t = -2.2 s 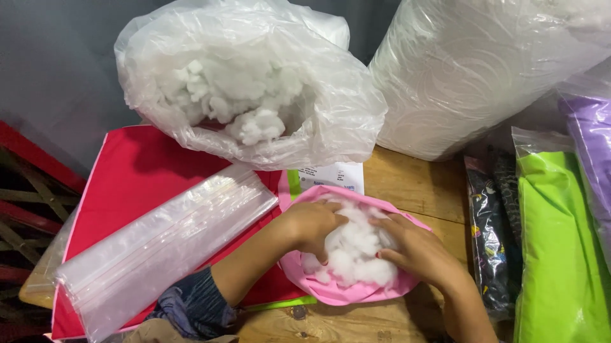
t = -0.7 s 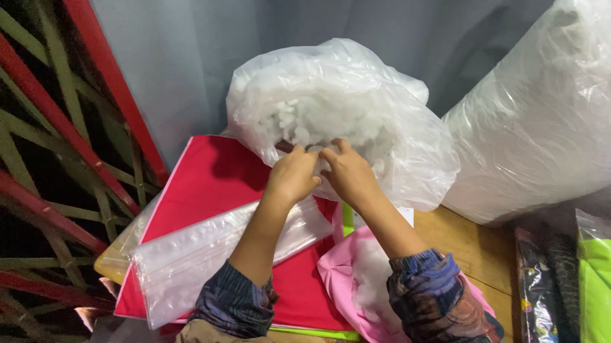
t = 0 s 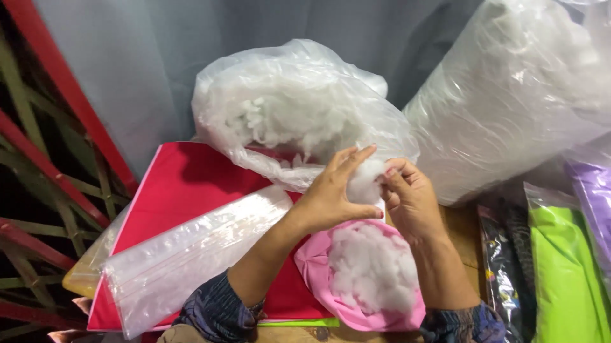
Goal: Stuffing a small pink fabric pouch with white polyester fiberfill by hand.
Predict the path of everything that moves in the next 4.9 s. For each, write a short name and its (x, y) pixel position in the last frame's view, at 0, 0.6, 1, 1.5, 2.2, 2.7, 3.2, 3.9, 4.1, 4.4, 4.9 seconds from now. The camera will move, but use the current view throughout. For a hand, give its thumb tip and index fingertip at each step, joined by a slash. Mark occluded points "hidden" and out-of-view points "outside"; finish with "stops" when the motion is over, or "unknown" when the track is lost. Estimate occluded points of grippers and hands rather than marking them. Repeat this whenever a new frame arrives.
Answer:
clump of white fiberfill: (368, 181) (307, 146) (307, 148) (410, 201) (379, 206) (370, 245) (375, 259) (371, 252) (368, 253) (372, 254) (375, 263)
left hand: (380, 218)/(374, 146) (309, 141)/(299, 117) (301, 141)/(293, 117) (329, 166)/(320, 132) (390, 204)/(401, 181) (363, 244)/(372, 231) (383, 271)/(381, 252) (365, 257)/(372, 242) (364, 256)/(370, 242) (365, 256)/(369, 243) (376, 267)/(374, 258)
right hand: (386, 168)/(387, 168) (343, 157)/(344, 138) (328, 151)/(333, 144) (405, 208)/(408, 193) (396, 311)/(384, 313) (414, 257)/(405, 243) (388, 275)/(391, 255) (431, 265)/(425, 253) (396, 284)/(391, 273) (419, 272)/(418, 257) (401, 279)/(400, 272)

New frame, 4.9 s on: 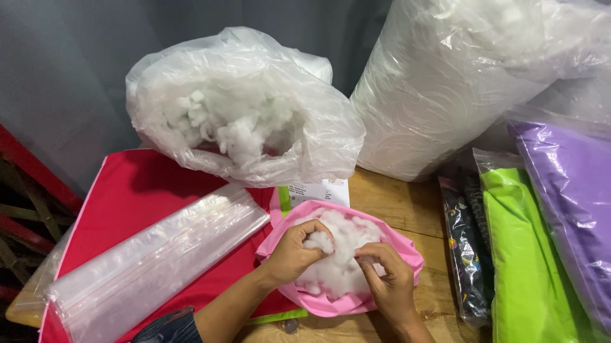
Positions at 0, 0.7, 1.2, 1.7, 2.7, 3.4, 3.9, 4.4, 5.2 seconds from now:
clump of white fiberfill: (332, 248) (335, 251) (329, 231) (318, 233) (341, 246) (353, 240) (342, 245) (356, 238) (353, 239)
left hand: (334, 252)/(331, 243) (337, 258)/(342, 245) (318, 232)/(315, 214) (314, 240)/(320, 217) (328, 251)/(340, 238) (329, 249)/(331, 233) (334, 270)/(332, 253) (342, 243)/(341, 241) (348, 270)/(346, 246)
right hand: (359, 260)/(357, 253) (355, 257)/(356, 250) (398, 242)/(398, 236) (334, 269)/(335, 235) (366, 251)/(364, 246) (381, 249)/(386, 247) (357, 261)/(356, 252) (370, 274)/(384, 260) (379, 239)/(378, 234)

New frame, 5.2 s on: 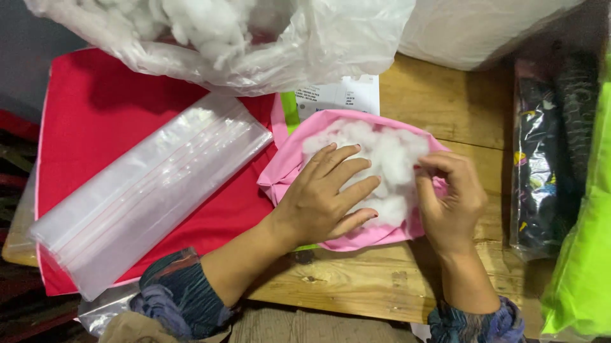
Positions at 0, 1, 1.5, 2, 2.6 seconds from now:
pink fabric pouch: (363, 179) (363, 181) (364, 180) (372, 196) (363, 186)
clump of white fiberfill: (387, 171) (365, 175) (371, 174) (380, 189) (375, 174)
left hand: (378, 213)/(376, 182) (355, 205)/(359, 184) (351, 200)/(355, 169) (383, 212)/(391, 163) (355, 220)/(365, 169)
right hand: (423, 167)/(423, 162) (376, 177)/(372, 153) (390, 171)/(390, 151) (383, 190)/(386, 149) (420, 215)/(410, 168)

